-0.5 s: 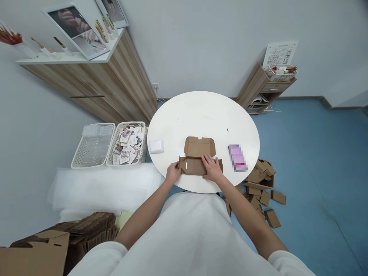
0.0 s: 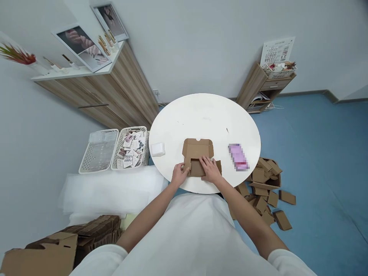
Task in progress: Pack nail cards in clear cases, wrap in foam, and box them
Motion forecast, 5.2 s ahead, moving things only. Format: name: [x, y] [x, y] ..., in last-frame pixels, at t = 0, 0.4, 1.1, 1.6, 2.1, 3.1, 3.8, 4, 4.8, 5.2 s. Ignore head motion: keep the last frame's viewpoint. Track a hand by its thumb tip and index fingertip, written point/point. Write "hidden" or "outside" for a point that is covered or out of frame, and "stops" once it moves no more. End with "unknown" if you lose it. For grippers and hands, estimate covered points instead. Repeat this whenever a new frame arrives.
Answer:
brown cardboard mailer box: [198, 158] [196, 161] [198, 160] [198, 160] [197, 159] [198, 159] [208, 156] [208, 156] [208, 150] [207, 149]
left hand: [188, 169]/[184, 164] [183, 168]/[183, 169] [190, 176]/[184, 159] [190, 183]/[191, 158] [192, 184]/[190, 158] [194, 184]/[192, 159] [201, 176]/[192, 158] [198, 171]/[193, 161] [197, 168]/[191, 164] [183, 169]/[179, 168]

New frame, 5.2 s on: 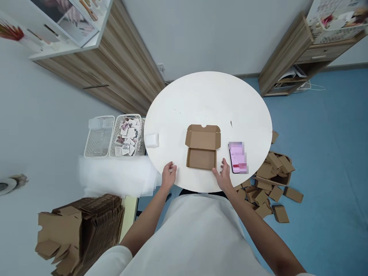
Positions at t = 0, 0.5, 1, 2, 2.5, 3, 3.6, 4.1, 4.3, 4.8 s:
brown cardboard mailer box: [202, 147] [202, 147] [202, 147] [202, 147] [202, 147] [202, 147] [201, 146] [201, 153] [202, 157] [202, 157]
white foam-wrapped packet: [151, 140] [151, 140] [151, 141] [202, 158] [201, 159] [202, 161] [202, 161] [202, 161] [202, 161] hidden
left hand: [174, 166]/[171, 162] [149, 148]/[141, 143] [148, 145]/[146, 140] [196, 163]/[198, 154] [198, 166]/[198, 164] [185, 153]/[183, 150] [180, 140]/[188, 141] [173, 150]/[186, 149] [177, 152]/[187, 153] [191, 162]/[187, 159]
right hand: [214, 169]/[224, 158] [163, 155]/[168, 149] [158, 144]/[159, 139] [210, 164]/[208, 159] [210, 164]/[206, 159] [219, 149]/[217, 147] [220, 137]/[212, 137] [225, 145]/[216, 143] [225, 147]/[216, 147] [218, 160]/[218, 154]

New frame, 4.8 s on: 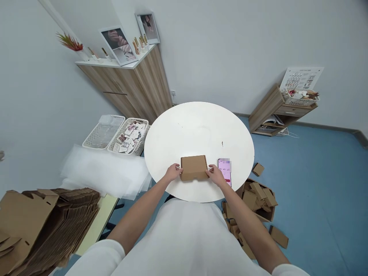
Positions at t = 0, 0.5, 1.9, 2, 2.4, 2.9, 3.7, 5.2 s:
left hand: [183, 169]/[180, 166] [183, 175]/[182, 167] [186, 161]/[185, 156] [186, 160]/[185, 155] [186, 160]/[185, 159] [185, 164]/[186, 157] [183, 167]/[183, 163] [184, 175]/[181, 168]
right hand: [207, 171]/[208, 166] [203, 182]/[204, 170] [209, 157]/[207, 161] [209, 157]/[208, 161] [209, 159]/[207, 161] [210, 165]/[206, 160] [207, 170]/[207, 164] [205, 176]/[206, 168]

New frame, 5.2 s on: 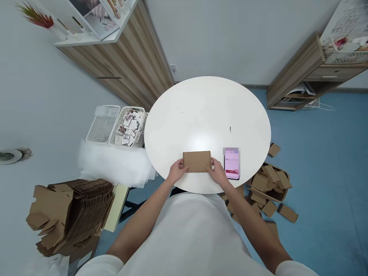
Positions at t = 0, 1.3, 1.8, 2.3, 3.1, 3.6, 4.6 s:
brown cardboard mailer box: [197, 161] [199, 174] [257, 206] [337, 247] hidden hidden hidden
left hand: [186, 167]/[184, 159] [189, 175]/[190, 161] [239, 205]/[242, 186] [300, 232]/[305, 211] [181, 189]/[182, 175] [122, 192]/[125, 181] [110, 163]/[113, 158]
right hand: [209, 168]/[211, 158] [207, 188]/[216, 182] [261, 225]/[278, 223] outside/[352, 275] [204, 192]/[205, 178] [138, 189]/[139, 179] [123, 154]/[124, 148]

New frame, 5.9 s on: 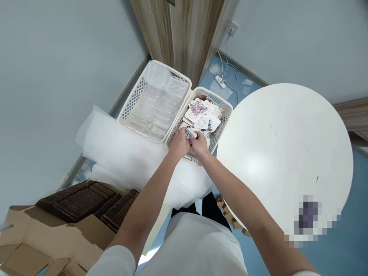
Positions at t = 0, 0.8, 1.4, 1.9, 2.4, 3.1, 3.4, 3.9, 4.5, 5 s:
card of patterned press-on nails: [191, 134] [227, 166] [320, 239] [319, 244] [313, 248] [321, 241] [325, 245] [326, 248] [307, 226] [257, 181]
left hand: [186, 140]/[187, 128] [223, 165]/[221, 153] [322, 237]/[306, 218] [325, 245]/[310, 235] [323, 240]/[310, 228] [323, 244]/[309, 235] [324, 257]/[311, 231] [322, 261]/[327, 236] [302, 239]/[309, 216] [249, 188]/[255, 171]
right hand: [189, 139]/[190, 133] [234, 172]/[231, 168] [338, 248]/[326, 239] [331, 253]/[323, 246] [328, 252]/[319, 246] [334, 261]/[319, 240] [342, 257]/[329, 236] [343, 258]/[329, 236] [306, 238]/[314, 217] [259, 192]/[266, 174]

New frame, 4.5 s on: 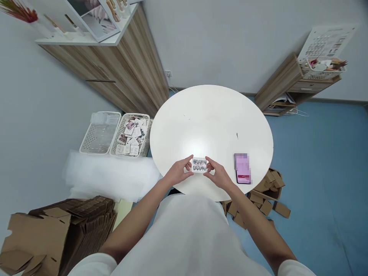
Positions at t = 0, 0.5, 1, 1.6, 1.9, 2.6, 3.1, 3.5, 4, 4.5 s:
card of patterned press-on nails: [199, 165] [168, 152] [160, 145] stops
left hand: [193, 174]/[194, 156] [162, 158]/[164, 146] [154, 152]/[156, 142] [155, 151]/[154, 141] [154, 152]/[155, 142] [151, 159]/[153, 151] [125, 179]/[127, 171] [99, 166]/[98, 162] [91, 151]/[90, 146] [93, 150]/[91, 142]
right hand: [205, 174]/[205, 157] [174, 159]/[173, 145] [164, 151]/[165, 141] [162, 150]/[165, 140] [162, 149]/[166, 141] [169, 150]/[170, 149] [149, 159]/[150, 159] [112, 157]/[113, 155] [99, 150]/[98, 144] [96, 151]/[102, 142]

